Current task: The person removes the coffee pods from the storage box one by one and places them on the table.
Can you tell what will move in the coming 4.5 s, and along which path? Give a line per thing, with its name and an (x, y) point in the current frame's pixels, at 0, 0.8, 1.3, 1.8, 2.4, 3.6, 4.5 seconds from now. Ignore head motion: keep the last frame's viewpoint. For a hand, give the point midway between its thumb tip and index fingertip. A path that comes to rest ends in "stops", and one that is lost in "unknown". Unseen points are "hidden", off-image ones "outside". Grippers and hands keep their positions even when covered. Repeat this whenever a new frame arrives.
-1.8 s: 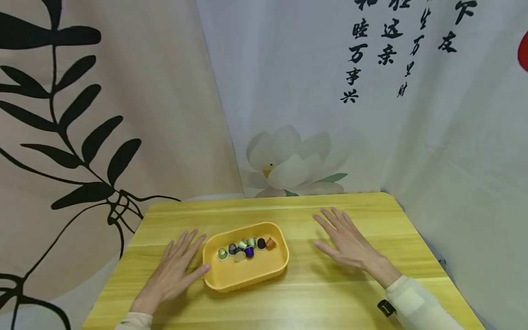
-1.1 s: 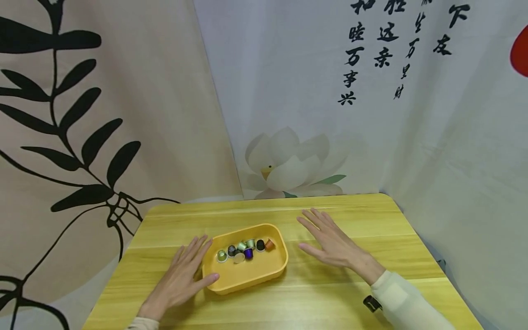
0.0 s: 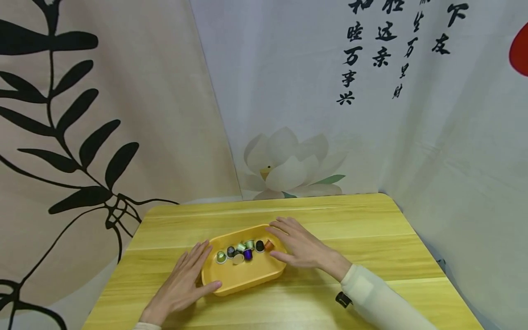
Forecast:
purple coffee pod: (248, 255) (248, 255) (248, 255) (248, 255) (248, 255) (252, 259) (256, 248)
right hand: (263, 240) (253, 245) (247, 250) (243, 254) (241, 256) (243, 262) (246, 250)

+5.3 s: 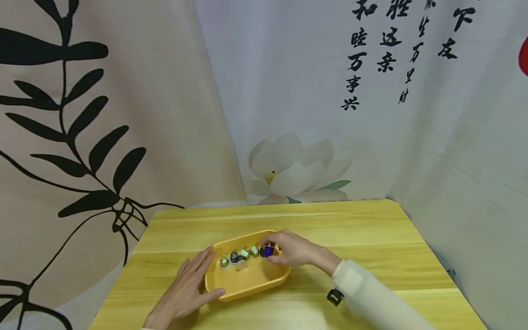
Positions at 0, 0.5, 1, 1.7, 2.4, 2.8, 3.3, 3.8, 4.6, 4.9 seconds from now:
purple coffee pod: (268, 251) (279, 245) (293, 242) (308, 241) (307, 241) (304, 243) stops
right hand: (259, 252) (268, 247) (283, 244) (297, 243) (298, 244) (295, 248) (294, 248) stops

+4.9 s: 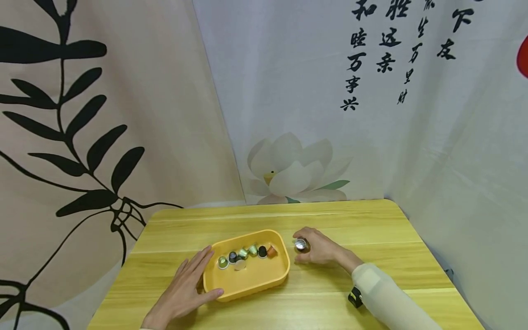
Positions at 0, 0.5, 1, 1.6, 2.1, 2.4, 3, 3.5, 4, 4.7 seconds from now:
right hand: (289, 247) (291, 241) (289, 237) (275, 236) (261, 239) (253, 240) (243, 244) (236, 251) (232, 260) (231, 268)

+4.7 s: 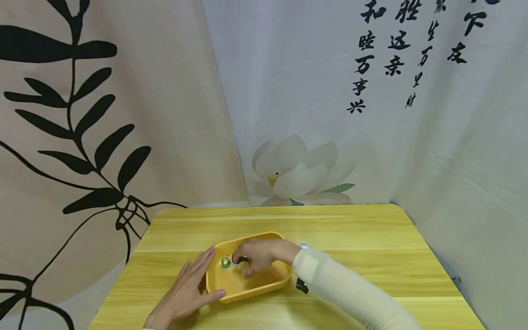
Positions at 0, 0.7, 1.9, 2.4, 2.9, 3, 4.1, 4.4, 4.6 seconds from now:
dark coffee pod with silver lid: (243, 265) (245, 269) (249, 267) (249, 262) (254, 259) (255, 259) (268, 242) (276, 240) (283, 240)
right hand: (234, 270) (237, 273) (240, 268) (242, 261) (245, 260) (247, 260) (259, 246) (267, 244) (274, 242)

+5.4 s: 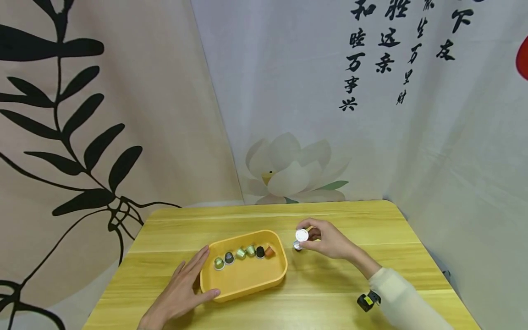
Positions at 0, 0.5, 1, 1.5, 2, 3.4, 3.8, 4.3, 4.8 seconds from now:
dark coffee pod with silver lid: (302, 236) (312, 236) (314, 238) (313, 241) stops
right hand: (293, 238) (303, 239) (305, 240) (304, 244) (304, 247) (303, 245) (303, 244) (302, 240) (290, 233)

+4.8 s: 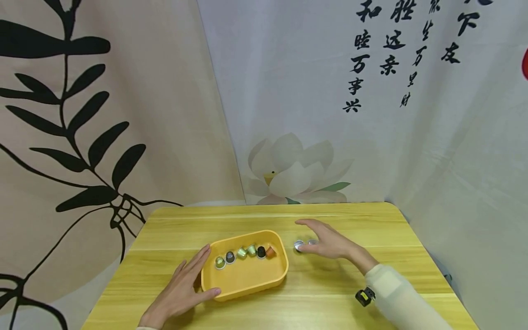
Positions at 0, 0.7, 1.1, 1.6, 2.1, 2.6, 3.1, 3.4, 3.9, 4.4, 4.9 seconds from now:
right hand: (292, 233) (270, 245) (264, 251) (262, 255) (264, 259) (269, 257) (271, 257) (266, 257) (255, 251) stops

